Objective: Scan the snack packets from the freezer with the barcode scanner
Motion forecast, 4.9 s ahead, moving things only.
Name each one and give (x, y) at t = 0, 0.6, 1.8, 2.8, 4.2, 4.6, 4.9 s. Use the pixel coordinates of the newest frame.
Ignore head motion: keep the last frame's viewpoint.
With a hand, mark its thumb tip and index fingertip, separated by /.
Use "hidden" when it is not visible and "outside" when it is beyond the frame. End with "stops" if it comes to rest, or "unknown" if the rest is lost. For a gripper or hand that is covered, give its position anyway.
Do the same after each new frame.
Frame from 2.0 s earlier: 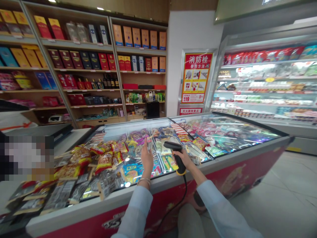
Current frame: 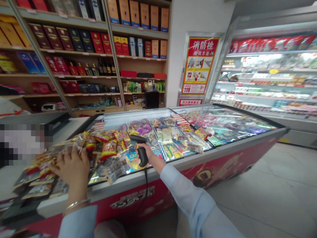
black and yellow barcode scanner: (141, 151) (162, 136) hidden (201, 142) (181, 134) (147, 136) (130, 145)
clear packet of dark snack: hidden hidden (181, 135) (174, 126) (132, 120) (82, 128) (65, 148)
left hand: (83, 149)/(75, 145) (127, 131)/(117, 123) (184, 139)/(177, 135) (173, 130)/(172, 124) (131, 125)/(129, 116) (81, 134)/(75, 125) (64, 147)/(63, 145)
right hand: (138, 144)/(137, 148) (159, 129)/(158, 133) unknown

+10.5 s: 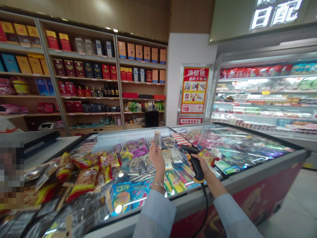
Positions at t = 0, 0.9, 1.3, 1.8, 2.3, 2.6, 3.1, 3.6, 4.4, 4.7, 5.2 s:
black and yellow barcode scanner: (195, 163) (156, 161) (146, 169) (147, 171) (146, 172) (146, 171) (171, 152) (198, 146) (194, 149) (192, 145) (158, 154)
clear packet of brown snack: (157, 141) (69, 164) (65, 183) (63, 186) (61, 190) (63, 187) (61, 191) stops
small clear snack packet: (168, 142) (168, 142) (168, 142) (168, 142) (168, 142) (168, 142) (168, 142) (168, 142) (176, 142) (163, 133) (119, 131)
left hand: (157, 146)/(154, 140) (70, 171)/(66, 160) (59, 193)/(58, 183) (65, 193)/(58, 185) (62, 194)/(58, 184) (61, 194)/(66, 184) (131, 156)/(137, 149) (163, 143)/(162, 140) (176, 147)/(174, 140) (165, 137)/(162, 132) (124, 139)/(116, 126)
right hand: (190, 154)/(188, 156) (154, 152)/(153, 156) (143, 160)/(141, 164) (144, 161)/(142, 165) (143, 162)/(142, 165) (142, 162)/(140, 165) (170, 145)/(168, 148) (196, 141)/(195, 143) (193, 144)/(193, 146) (191, 140)/(190, 142) (155, 146)/(154, 150)

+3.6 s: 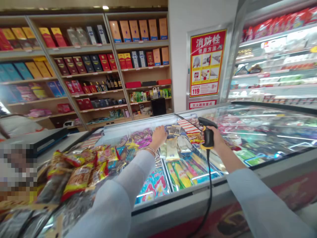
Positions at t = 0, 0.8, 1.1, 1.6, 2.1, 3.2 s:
black and yellow barcode scanner: (208, 133) (204, 137) (201, 133) (156, 146) (144, 163) (143, 164)
small clear snack packet: (171, 131) (180, 130) (161, 121) (104, 123) (89, 141) (88, 143)
left hand: (165, 132)/(165, 129) (182, 135)/(180, 128) (166, 125)/(164, 120) (116, 132)/(105, 118) (103, 152)/(97, 137) (102, 152)/(94, 137)
right hand: (206, 127)/(205, 129) (202, 130)/(202, 133) (199, 126)/(198, 129) (153, 137)/(152, 142) (138, 152)/(137, 157) (137, 153)/(137, 159)

